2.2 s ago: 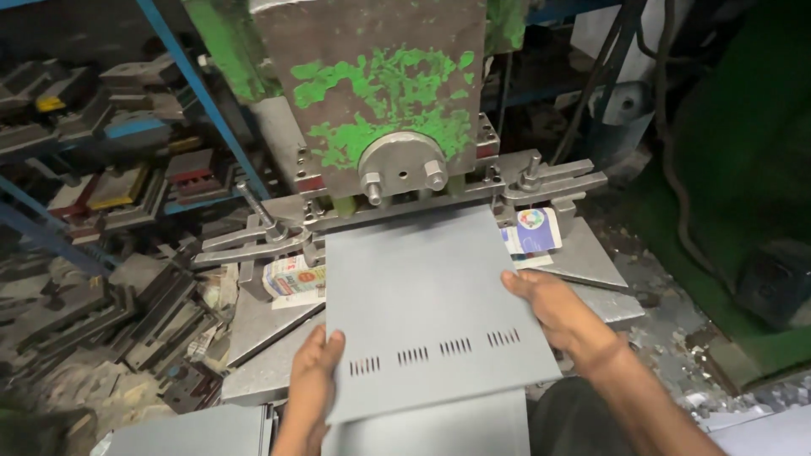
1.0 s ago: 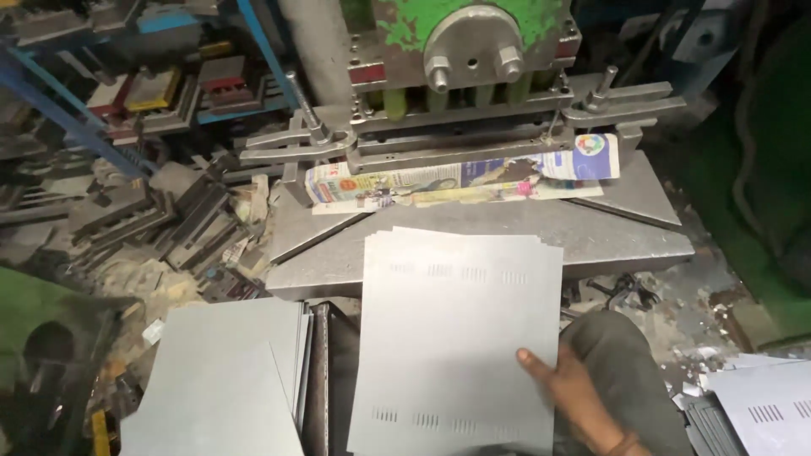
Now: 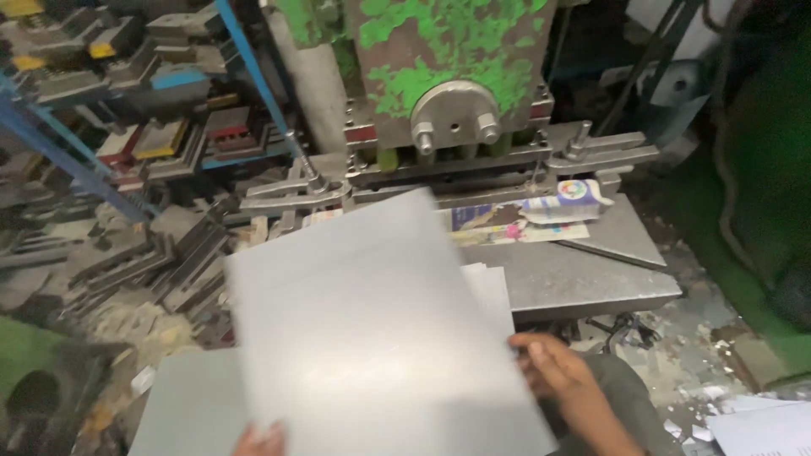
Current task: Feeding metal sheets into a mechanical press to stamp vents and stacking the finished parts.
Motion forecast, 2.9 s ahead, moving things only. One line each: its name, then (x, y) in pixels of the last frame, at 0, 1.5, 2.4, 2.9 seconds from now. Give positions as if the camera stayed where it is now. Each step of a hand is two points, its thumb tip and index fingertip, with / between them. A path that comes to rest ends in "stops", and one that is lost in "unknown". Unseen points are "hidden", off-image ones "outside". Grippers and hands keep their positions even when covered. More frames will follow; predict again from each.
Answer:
grey metal sheet: (380, 348) (457, 272) (465, 259) (456, 247)
left hand: (305, 411)/(295, 399) (368, 296)/(358, 274) (382, 294)/(385, 279) (377, 267)/(378, 252)
right hand: (541, 347)/(517, 348) (543, 320)/(539, 317) (549, 251)/(538, 261) (532, 226)/(517, 223)

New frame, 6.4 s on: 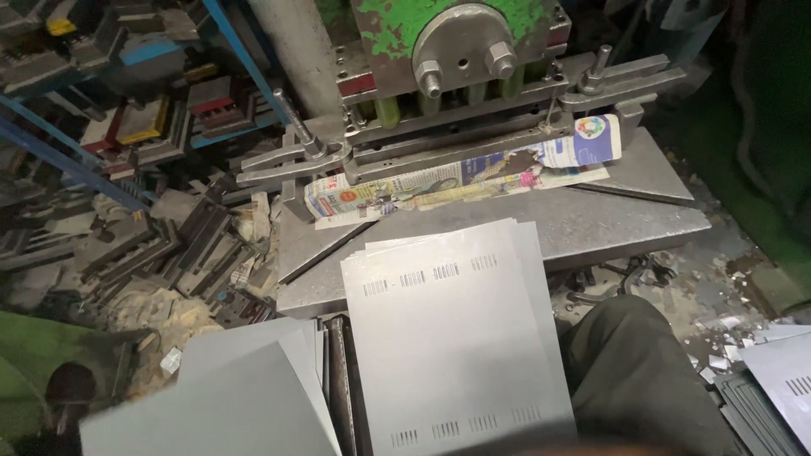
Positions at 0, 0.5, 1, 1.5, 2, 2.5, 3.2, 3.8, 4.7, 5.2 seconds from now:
grey metal sheet: hidden hidden (454, 263) (466, 198) (476, 183) (472, 198) (432, 269) (478, 187) (477, 187) (508, 252)
grey metal sheet: hidden (206, 363) (206, 363) (206, 363) (206, 363) (206, 363) (206, 363) (206, 363) (206, 363) (319, 313)

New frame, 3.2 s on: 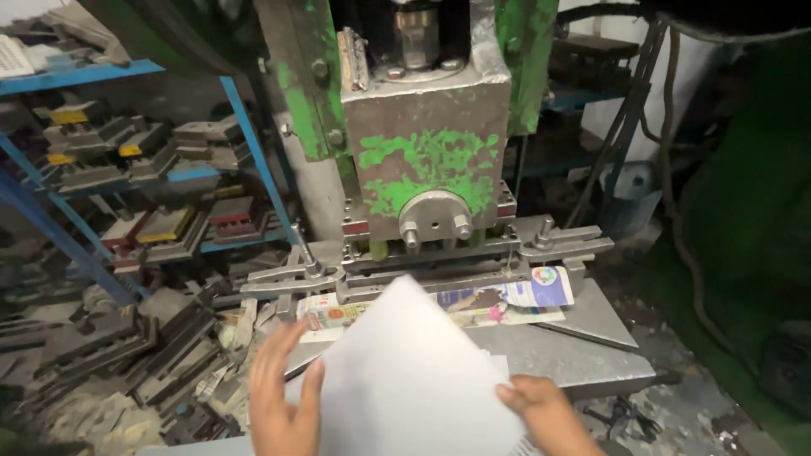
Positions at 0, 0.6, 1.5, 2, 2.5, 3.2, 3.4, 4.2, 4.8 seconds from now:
grey metal sheet: (405, 386) (451, 316) (445, 318) (465, 375) (465, 375) (465, 375) (465, 375) hidden hidden
grey metal sheet: (214, 449) (214, 449) (214, 449) (307, 424) (343, 414) (438, 349) (434, 345) (424, 385) (440, 382)
left hand: (321, 368)/(307, 331) (354, 350)/(359, 339) unknown
right hand: (503, 390)/(499, 402) (515, 309)/(503, 314) (517, 317)/(511, 314) (529, 448)/(531, 424) (496, 415)/(472, 434) (524, 338)/(522, 341) (518, 332)/(525, 334) (529, 406)/(537, 390) (515, 360)/(505, 361)

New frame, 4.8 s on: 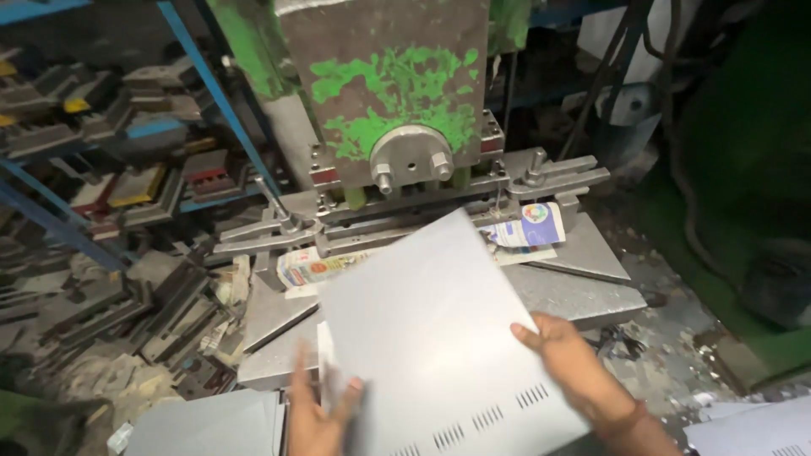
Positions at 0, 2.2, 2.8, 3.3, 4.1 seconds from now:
grey metal sheet: (437, 348) (444, 413) (444, 413) (444, 413) hidden
grey metal sheet: (203, 428) hidden (452, 313) (448, 274) (419, 352)
right hand: (516, 328)/(506, 328) (438, 422)/(423, 423) (545, 315)/(530, 310) (509, 279)/(504, 267) (528, 378)/(528, 359)

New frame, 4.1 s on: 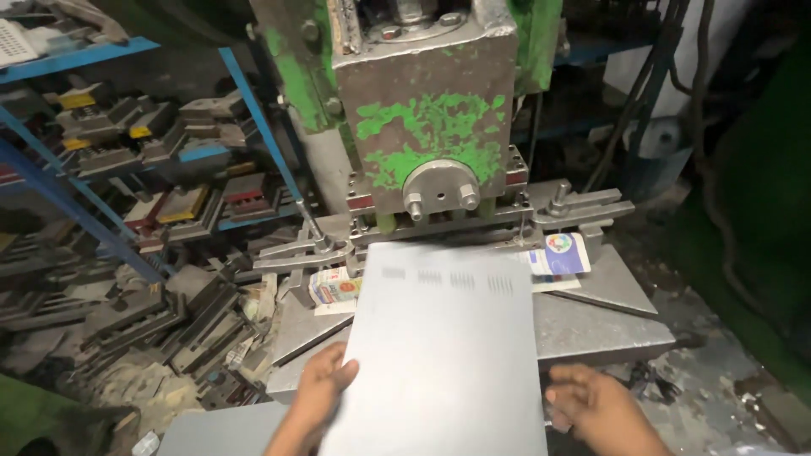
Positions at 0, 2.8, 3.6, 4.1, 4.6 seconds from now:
grey metal sheet: (441, 361) (474, 370) stops
grey metal sheet: (222, 433) (368, 401) (454, 313) (462, 306) (451, 342)
left hand: (357, 364)/(364, 347) outside (373, 310)/(385, 318) (379, 302)/(391, 306) (365, 367)/(367, 347)
right hand: (548, 396)/(548, 377) (512, 392)/(486, 399) (529, 290)/(534, 282) (535, 286)/(523, 284) (541, 363)/(540, 366)

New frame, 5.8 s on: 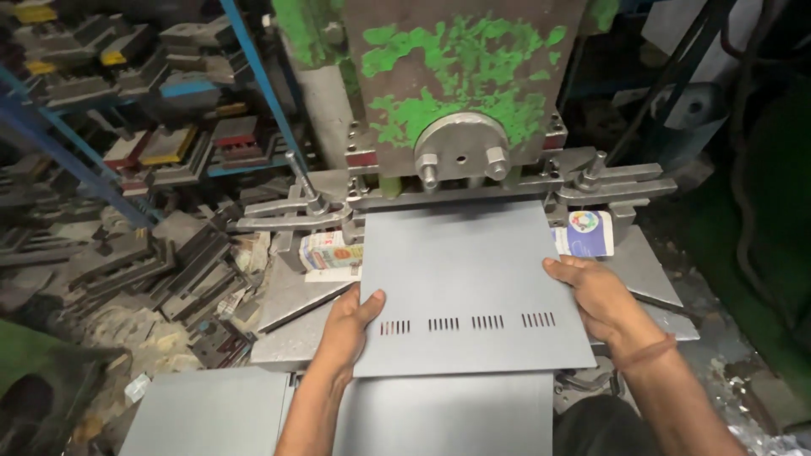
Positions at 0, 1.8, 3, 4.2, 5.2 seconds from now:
grey metal sheet: (466, 289) (484, 383) stops
grey metal sheet: (205, 413) (341, 356) (467, 286) (464, 332) (467, 293)
left hand: (380, 295)/(385, 283) (278, 420)/(267, 413) (376, 260)/(381, 272) (383, 381)/(362, 348) (228, 349)/(220, 336)
right hand: (551, 265)/(542, 266) (497, 380)/(476, 383) (542, 267)/(533, 263) (560, 324)/(545, 330) (561, 295)/(546, 291)

